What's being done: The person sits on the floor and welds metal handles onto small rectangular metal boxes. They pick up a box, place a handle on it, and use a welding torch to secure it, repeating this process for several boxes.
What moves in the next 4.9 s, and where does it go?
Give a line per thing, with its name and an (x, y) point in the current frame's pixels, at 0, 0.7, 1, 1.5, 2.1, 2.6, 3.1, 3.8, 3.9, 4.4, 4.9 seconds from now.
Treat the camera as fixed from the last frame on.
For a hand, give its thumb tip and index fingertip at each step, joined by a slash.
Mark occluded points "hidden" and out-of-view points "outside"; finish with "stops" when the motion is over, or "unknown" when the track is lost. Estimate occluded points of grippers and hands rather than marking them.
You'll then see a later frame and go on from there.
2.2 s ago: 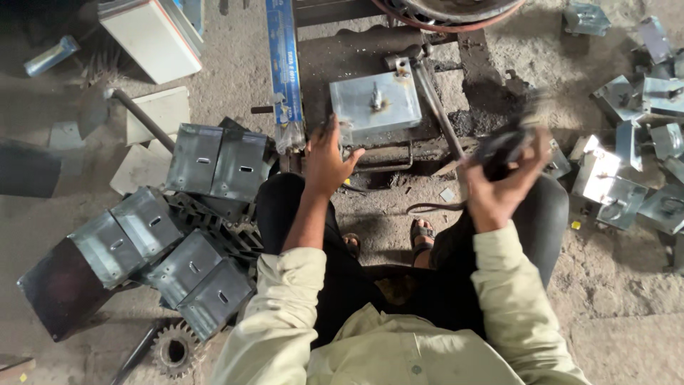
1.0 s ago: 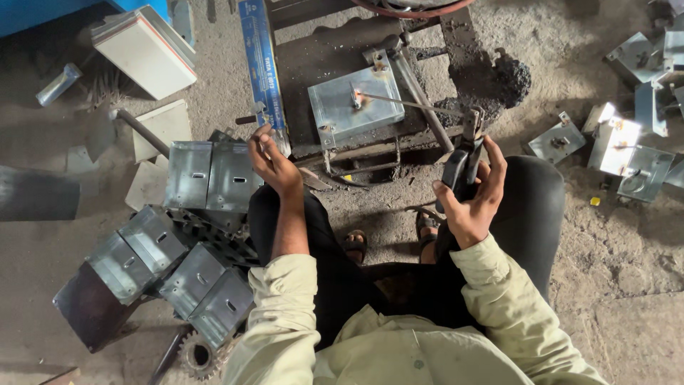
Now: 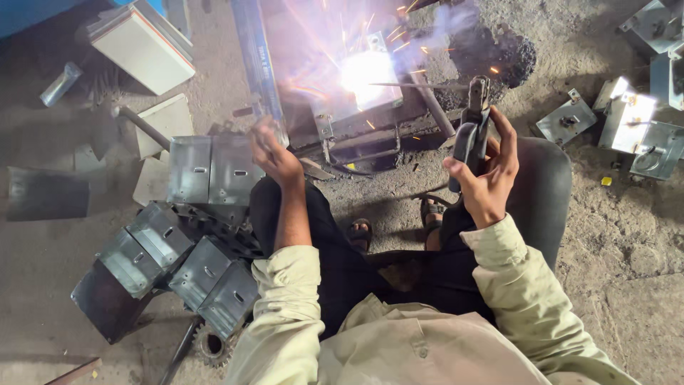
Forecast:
black welding electrode holder: (470, 134) (467, 125) (489, 118) (343, 217) (309, 202) (297, 200) (298, 201) (295, 204) (294, 208) (307, 202) (310, 199)
left hand: (263, 130)/(269, 119) (269, 129)/(274, 119) (273, 128)/(273, 116) (236, 141)/(242, 128) (224, 153)/(238, 133) (227, 151)/(241, 131) stops
right hand: (445, 158)/(493, 109) (447, 152)/(490, 99) (466, 137)/(518, 93) (361, 232)/(371, 186) (347, 221)/(323, 179) (345, 218)/(316, 179) (350, 218)/(312, 181) (343, 215)/(307, 185) (341, 216)/(305, 191) (347, 218)/(320, 181) (355, 217)/(321, 178)

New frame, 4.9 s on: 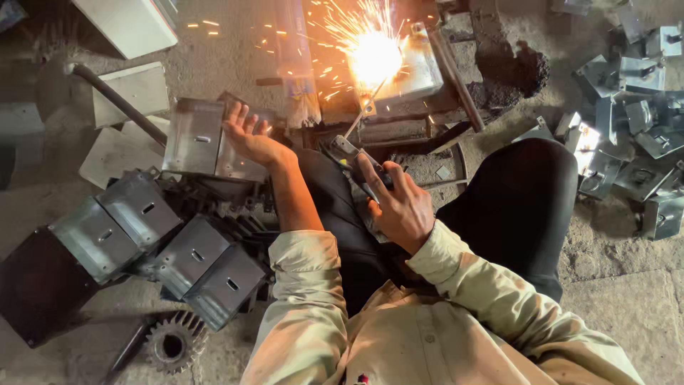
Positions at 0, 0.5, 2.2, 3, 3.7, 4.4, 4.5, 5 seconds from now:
black welding electrode holder: (363, 169) (358, 174) (576, 163) (566, 209) (554, 216) stops
rectangular metal box: (227, 287) (227, 287) (227, 287) (227, 287) (227, 287) (202, 315) (199, 318) (195, 317)
left hand: (224, 125)/(239, 106) (224, 126)/(238, 107) (304, 117)/(294, 98) (341, 102)/(319, 66) (499, 207)/(505, 176) (253, 286)/(225, 284) (235, 285)/(220, 286) (240, 283)/(216, 286)
right hand: (373, 204)/(361, 156) (366, 203)/(357, 163) (562, 175)/(581, 155) (534, 202)/(540, 199) (410, 245)/(408, 240) (378, 209)/(372, 198) (381, 208)/(375, 196) (384, 204)/(378, 191)

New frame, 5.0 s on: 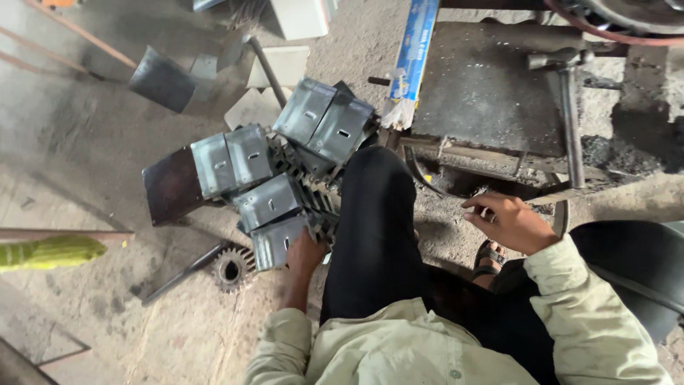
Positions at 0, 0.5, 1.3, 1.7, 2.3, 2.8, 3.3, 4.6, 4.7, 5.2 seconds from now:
rectangular metal box: (282, 243) (262, 204) (544, 138) (537, 146) (563, 132) (578, 137) (531, 135) (523, 124) (530, 105) (514, 87)
metal ring handle: hidden hidden hidden hidden outside (510, 108) (506, 155) hidden hidden (515, 114)
ball-peen hammer: (569, 112) (569, 112) (569, 112) (569, 112) (569, 112) (569, 112) (569, 112) (574, 157) (571, 164) (600, 145)
left hand: (322, 237)/(305, 232) (239, 199)/(239, 195) (489, 195)/(504, 191) (572, 53)/(585, 33) outside (529, 92)/(517, 94) (535, 159)/(518, 153) (525, 153)/(505, 152) (522, 90)/(505, 95) (524, 43)/(502, 82)
right hand: (468, 218)/(469, 204) (484, 212)/(485, 197) (561, 163)/(565, 154) (495, 210)/(500, 190) (534, 166)/(533, 163) (547, 170)/(598, 136) (514, 173)/(509, 168) (549, 201)/(554, 206) (540, 200)/(539, 198) (558, 196)/(573, 177)

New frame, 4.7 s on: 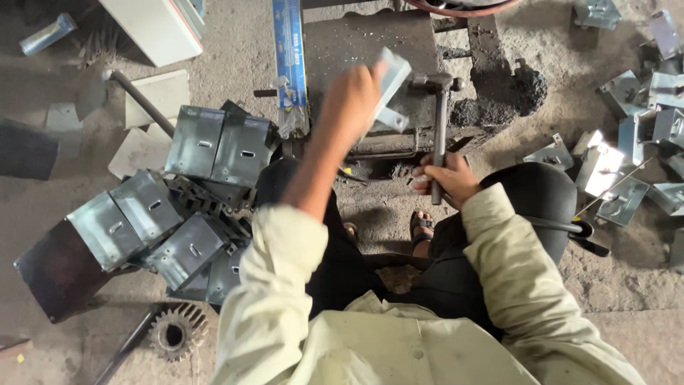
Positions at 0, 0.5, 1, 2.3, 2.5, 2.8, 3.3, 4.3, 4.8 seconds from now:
black welding electrode holder: (588, 237) (588, 237) (588, 237) (588, 237) (588, 237) (597, 230) (565, 122) (547, 117) (547, 121)
rectangular metal box: (385, 91) (373, 78) (378, 77) (371, 81) (366, 78) (374, 75) (370, 82) (369, 81) (366, 86)
metal ring handle: hidden (384, 97) hidden (370, 75) (368, 72) (377, 68) (372, 76) (372, 74) (371, 80)
ball-peen hammer: (440, 128) (450, 109) (406, 113) (434, 76) stops
left hand: (381, 75)/(371, 82) (370, 33)/(365, 70) (376, 28)/(370, 62) (356, 82)/(354, 73) (365, 65)/(362, 56) (372, 60)/(372, 53) (372, 62)/(366, 60) (371, 69)/(368, 66) (369, 70)/(368, 68)
right hand: (427, 166)/(427, 164) (434, 162)/(440, 142) (413, 153)/(421, 115) (644, 186)/(632, 189) (646, 252)/(595, 264) (638, 233)/(596, 222) (532, 145)/(597, 130) (500, 145)/(571, 127) (509, 145)/(579, 133)

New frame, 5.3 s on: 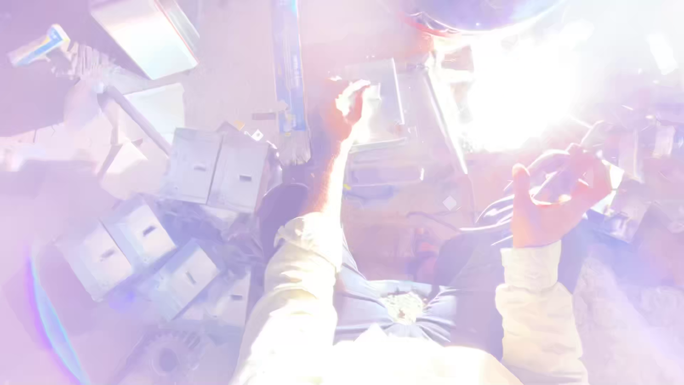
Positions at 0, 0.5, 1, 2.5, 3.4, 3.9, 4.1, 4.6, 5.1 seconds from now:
black welding electrode holder: (561, 171) (476, 177) (459, 176) stops
rectangular metal box: (369, 102) (364, 107) (365, 108) (363, 109) (362, 107) (364, 108) (363, 108) (362, 108) (354, 90)
left hand: (370, 87)/(366, 85) (364, 90)/(366, 91) (366, 91)/(366, 90) (369, 91)/(365, 90) (367, 91)/(366, 90) (369, 91)/(367, 90) (367, 92)/(360, 91) (363, 108)/(340, 104) (350, 95)/(348, 101)
right hand: (517, 173)/(592, 163) (448, 189)/(504, 168) (433, 191)/(484, 167) (432, 193)/(480, 168) (435, 193)/(485, 168) (435, 193)/(482, 168) (433, 193)/(480, 168) (430, 193)/(479, 164) (427, 190)/(479, 160)

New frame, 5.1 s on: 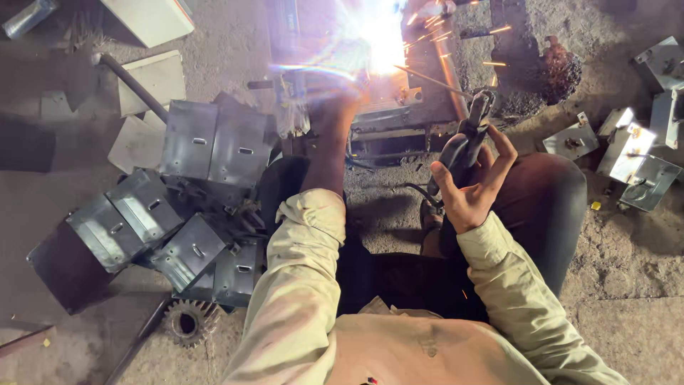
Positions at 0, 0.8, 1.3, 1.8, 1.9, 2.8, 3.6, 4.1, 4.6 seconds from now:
black welding electrode holder: (463, 147) (455, 148) (455, 149) (613, 194) (639, 227) (647, 234) stops
rectangular metal box: (367, 66) (371, 79) (374, 80) (373, 88) (376, 88) (390, 70) (361, 72) (393, 97) (408, 99)
metal ring handle: hidden (379, 74) (380, 78) (381, 82) (384, 84) (393, 62) (353, 93) (382, 117) (395, 118)
left hand: (363, 71)/(362, 78) (374, 61)/(372, 61) (373, 67)/(374, 66) (376, 66)/(378, 67) (376, 72)/(377, 70) (430, 107)/(357, 100) (318, 118)/(385, 109) (341, 150)/(399, 133) (359, 144)/(410, 138)
right hand: (435, 164)/(492, 128) (434, 169)/(485, 136) (431, 172)/(483, 133) (626, 198)/(616, 175) (676, 237)/(654, 210) (461, 209)/(475, 221) (441, 198)/(445, 190) (388, 132)/(421, 102) (406, 132)/(426, 115)

